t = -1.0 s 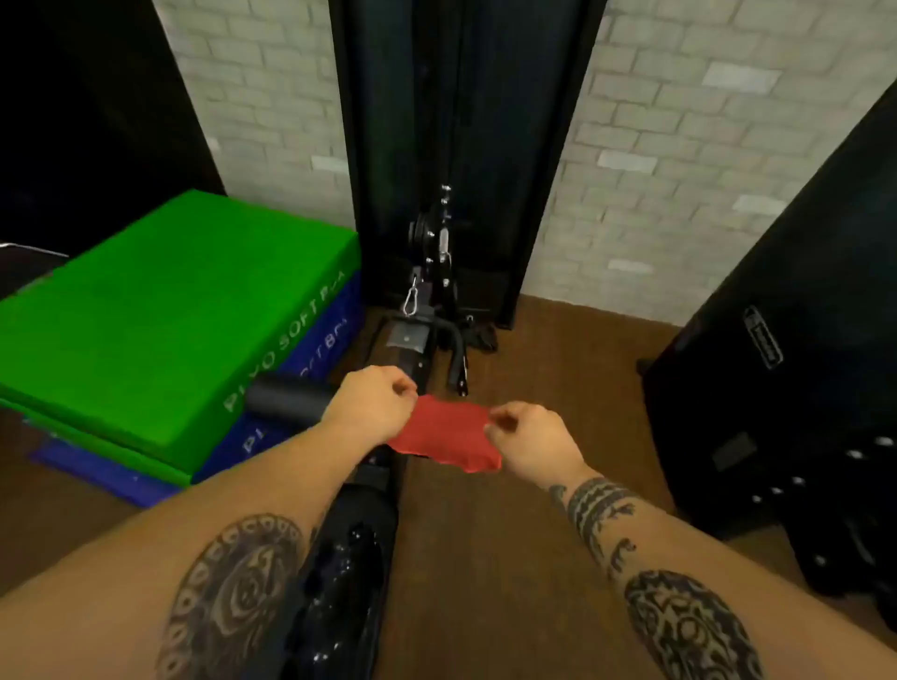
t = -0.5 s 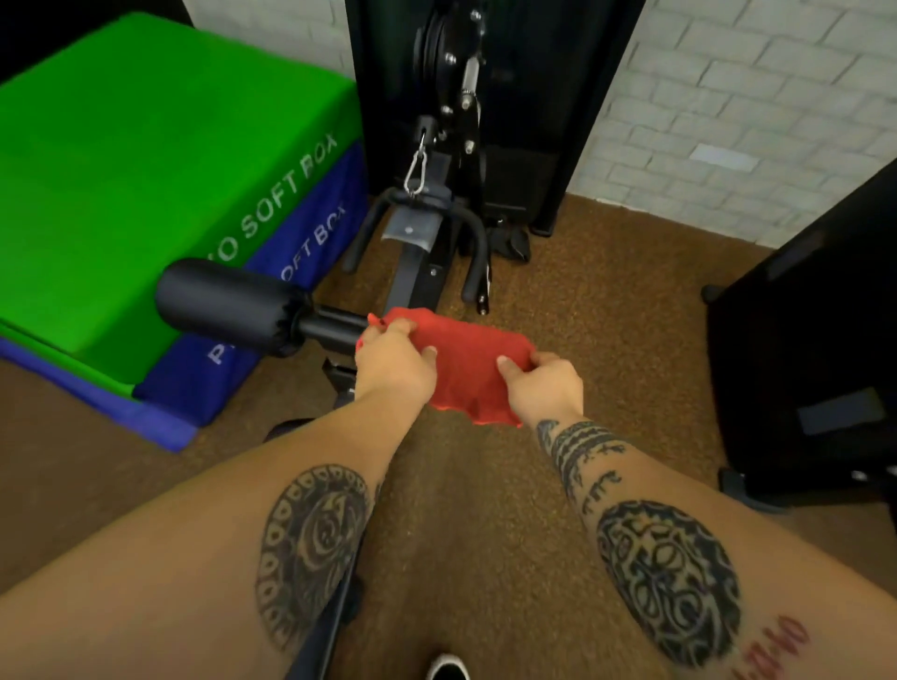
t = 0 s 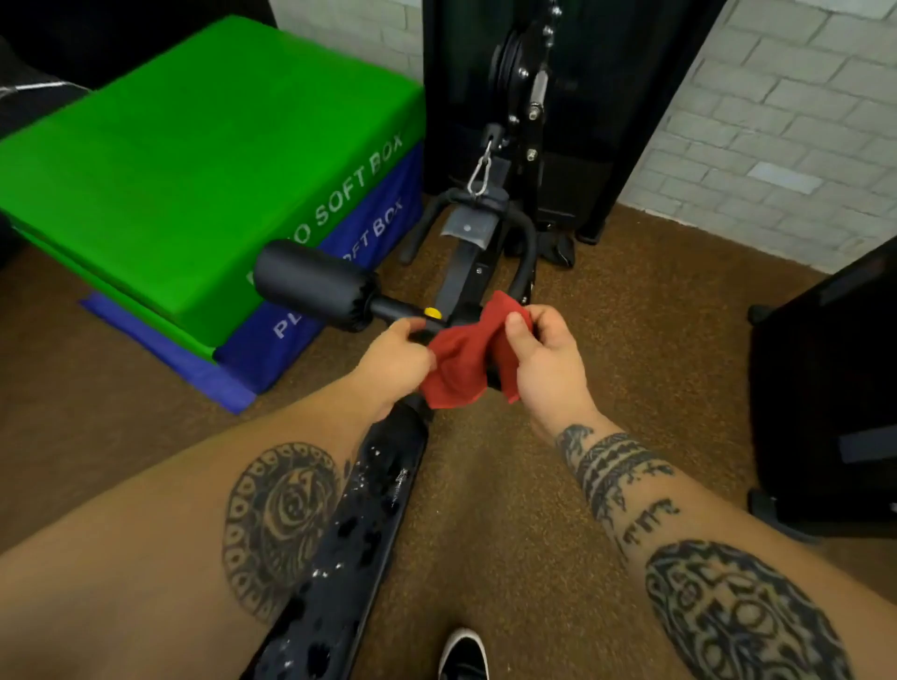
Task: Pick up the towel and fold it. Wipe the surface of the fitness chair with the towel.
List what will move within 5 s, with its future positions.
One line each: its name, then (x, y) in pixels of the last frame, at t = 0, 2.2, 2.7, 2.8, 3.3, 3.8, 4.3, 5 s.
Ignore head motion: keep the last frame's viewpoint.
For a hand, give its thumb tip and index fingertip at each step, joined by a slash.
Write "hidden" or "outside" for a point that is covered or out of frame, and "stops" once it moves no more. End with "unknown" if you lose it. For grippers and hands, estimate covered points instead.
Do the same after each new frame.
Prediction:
red towel: (474, 353) hidden hidden hidden hidden outside outside outside

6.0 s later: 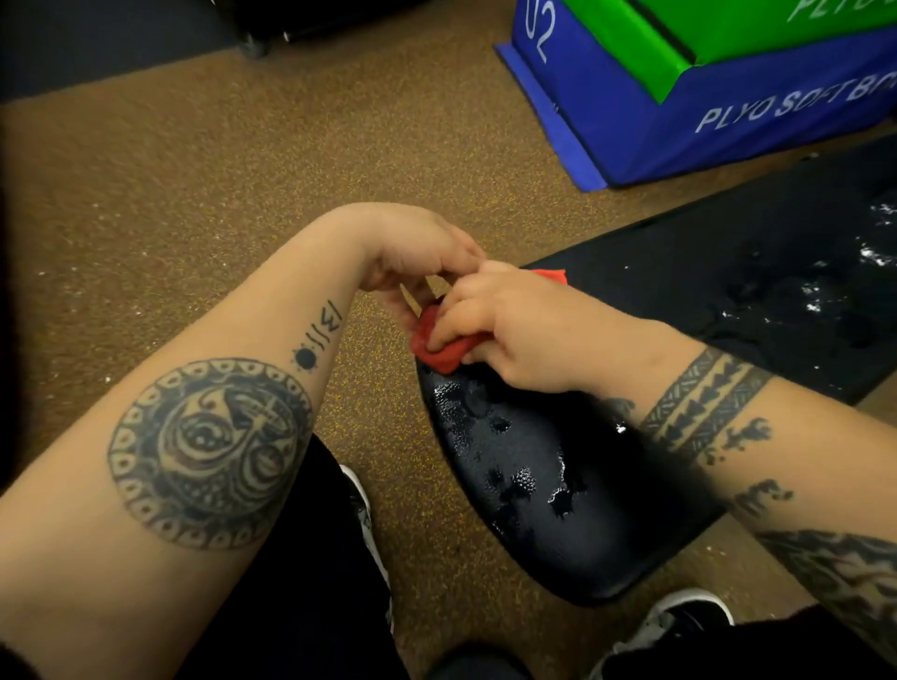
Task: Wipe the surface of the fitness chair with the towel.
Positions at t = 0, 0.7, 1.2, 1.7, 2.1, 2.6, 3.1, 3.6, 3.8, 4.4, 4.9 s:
red towel: (448, 346) (509, 309) (498, 379) (495, 448) (574, 531) (568, 530) (629, 541) (687, 526) (748, 455) (798, 301) (647, 428)
left hand: (478, 281)/(493, 284) (468, 297)/(492, 286) (479, 294)/(503, 275) (509, 309)/(538, 262) (499, 311)/(533, 270) (552, 344)/(574, 268) (595, 360)/(617, 308) (597, 316)/(601, 288) (580, 271)/(574, 237) (564, 273)/(556, 260) (563, 272)/(554, 259)
right hand: (470, 360)/(433, 349) (520, 318)/(490, 296) (509, 387)/(477, 368) (508, 467)/(477, 453) (598, 539)/(556, 541) (601, 533)/(558, 544) (699, 560)/(627, 577) (733, 548)/(681, 560) (797, 460)/(727, 464) (754, 280)/(748, 237) (658, 465)/(629, 435)

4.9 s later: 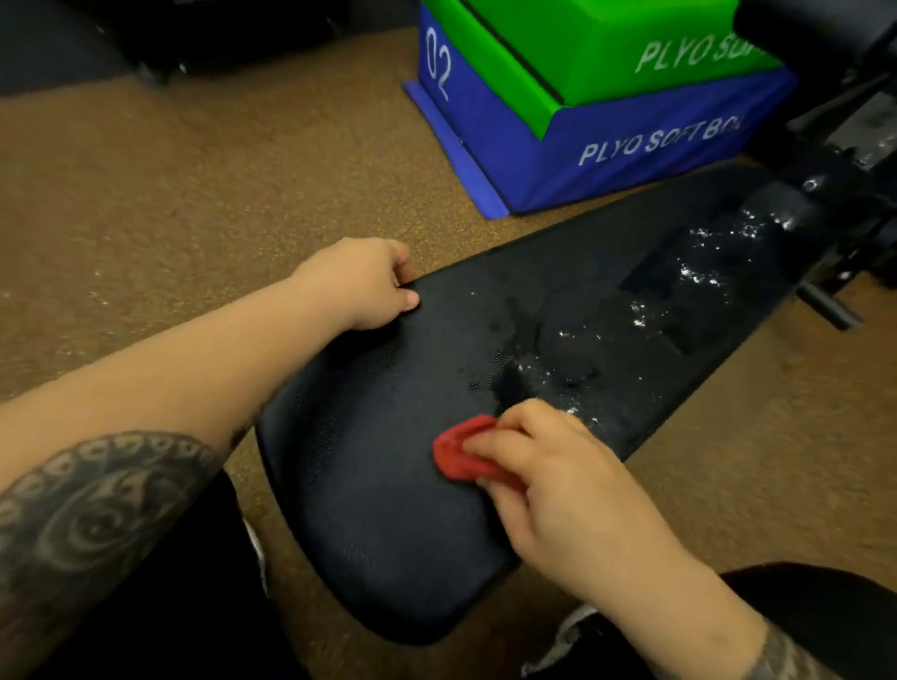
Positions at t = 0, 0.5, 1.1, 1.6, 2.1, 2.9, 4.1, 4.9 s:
red towel: (469, 451) (532, 453) (596, 466) (624, 432) (741, 345) outside (888, 374) outside
left hand: (415, 300)/(406, 288) (416, 297)/(410, 286) (467, 314)/(458, 293) (533, 332)/(541, 312) (729, 283)/(714, 280) outside outside/(895, 340) outside
right hand: (478, 488)/(454, 460) (531, 440)/(529, 418) (588, 414)/(608, 412) (627, 384)/(642, 394) (776, 257)/(757, 278) outside outside outside

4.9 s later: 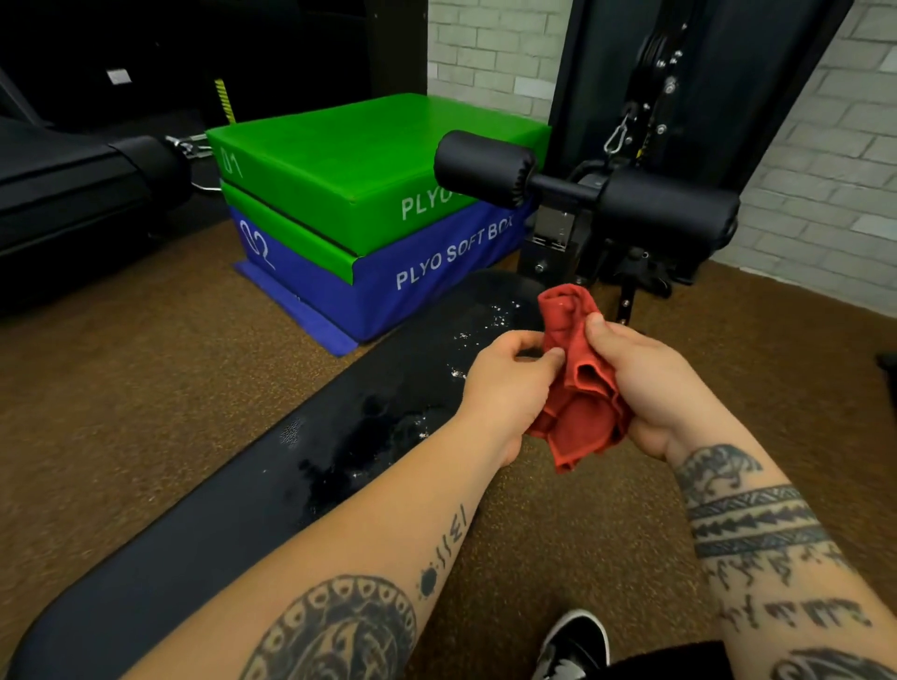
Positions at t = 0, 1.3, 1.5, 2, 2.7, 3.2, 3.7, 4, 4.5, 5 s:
red towel: (577, 379) (320, 464) (302, 446) (306, 481) (344, 508) (344, 538) (334, 542) (297, 580) (326, 554) (379, 537)
left hand: (567, 346)/(563, 340) (202, 511)/(206, 483) (203, 502)/(207, 477) (197, 498)/(228, 462) (234, 517)/(268, 468) (237, 522)/(270, 468) (243, 514)/(272, 465) (263, 526)/(272, 456) (266, 523)/(277, 455) (309, 522)/(319, 453)
right hand: (585, 317)/(557, 327) (258, 445)/(270, 451) (247, 414)/(250, 418) (256, 459)/(243, 469) (287, 494)/(263, 513) (302, 517)/(266, 525) (314, 531)/(283, 529) (292, 593)/(268, 570) (343, 604)/(326, 570) (382, 573)/(383, 547)

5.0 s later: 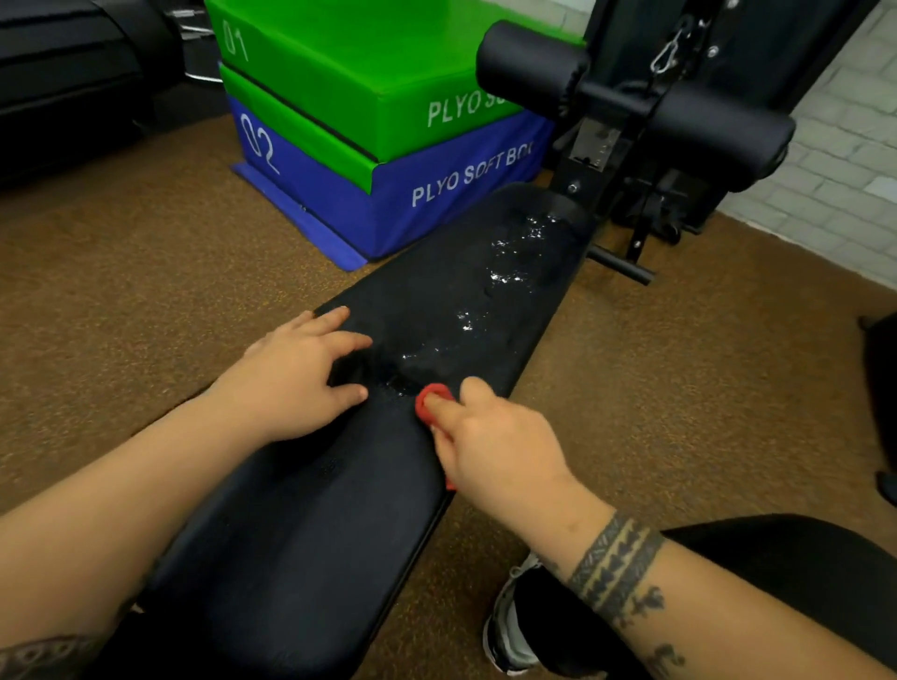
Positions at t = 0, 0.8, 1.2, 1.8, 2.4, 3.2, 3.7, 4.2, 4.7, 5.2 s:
red towel: (435, 407) (551, 395) (421, 317) (395, 409) (397, 381) (410, 332) (408, 277) (409, 273) (405, 266) (408, 258)
left hand: (365, 392)/(371, 332) (343, 350)/(352, 320) (420, 234)/(441, 232) (413, 426)/(416, 395) (411, 388)/(410, 369) (418, 332)/(409, 321) (416, 271)/(406, 272) (414, 268)/(398, 264) (414, 269)/(401, 266) (428, 203)/(422, 221)
right hand: (438, 436)/(438, 415) (555, 338)/(549, 326) (450, 238)/(395, 231) (508, 337)/(543, 332) (507, 332)/(549, 331) (508, 309)/(540, 293) (476, 364)/(512, 328) (473, 365)/(510, 332) (473, 364)/(511, 328) (505, 293)/(513, 285)

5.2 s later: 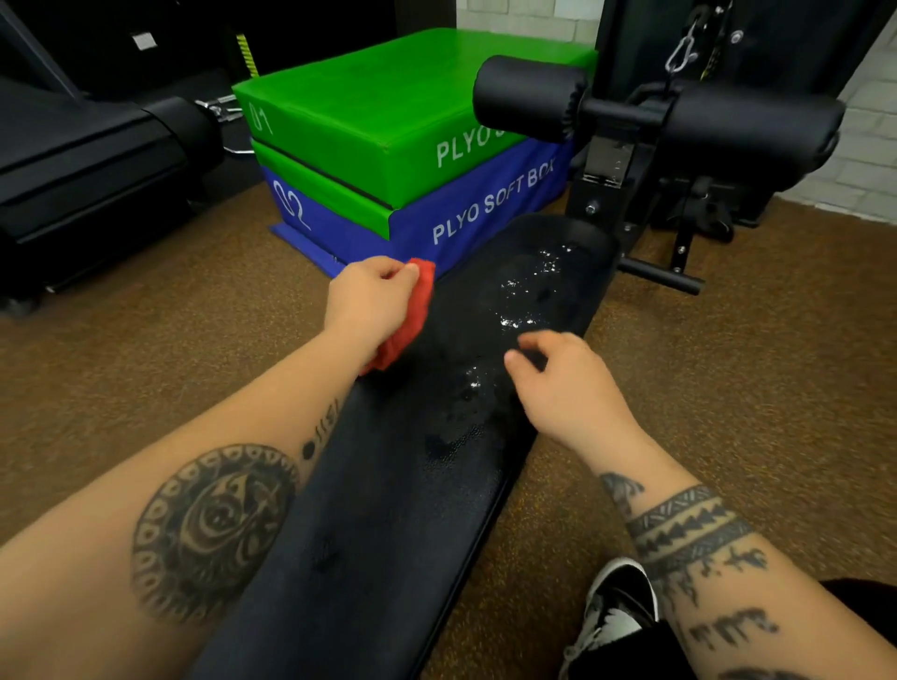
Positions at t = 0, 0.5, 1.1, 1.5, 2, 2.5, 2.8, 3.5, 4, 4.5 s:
red towel: (406, 320) (561, 425) (465, 410) (439, 431) (506, 376) (482, 365) (420, 429) (441, 382) (527, 351) (482, 346)
left hand: (419, 263)/(418, 280) (412, 321)/(418, 331) (384, 395)/(391, 376) (399, 380)/(403, 374) (382, 368)/(386, 358) (395, 386)/(399, 359) stops
right hand: (507, 350)/(519, 336) (546, 359)/(538, 339) (465, 418)/(464, 401) (437, 453)/(443, 446) (502, 381)/(504, 371) (485, 374)/(482, 351) (419, 460)/(410, 443) (444, 403)/(442, 390) (534, 358)/(534, 345) (497, 365)/(489, 344)

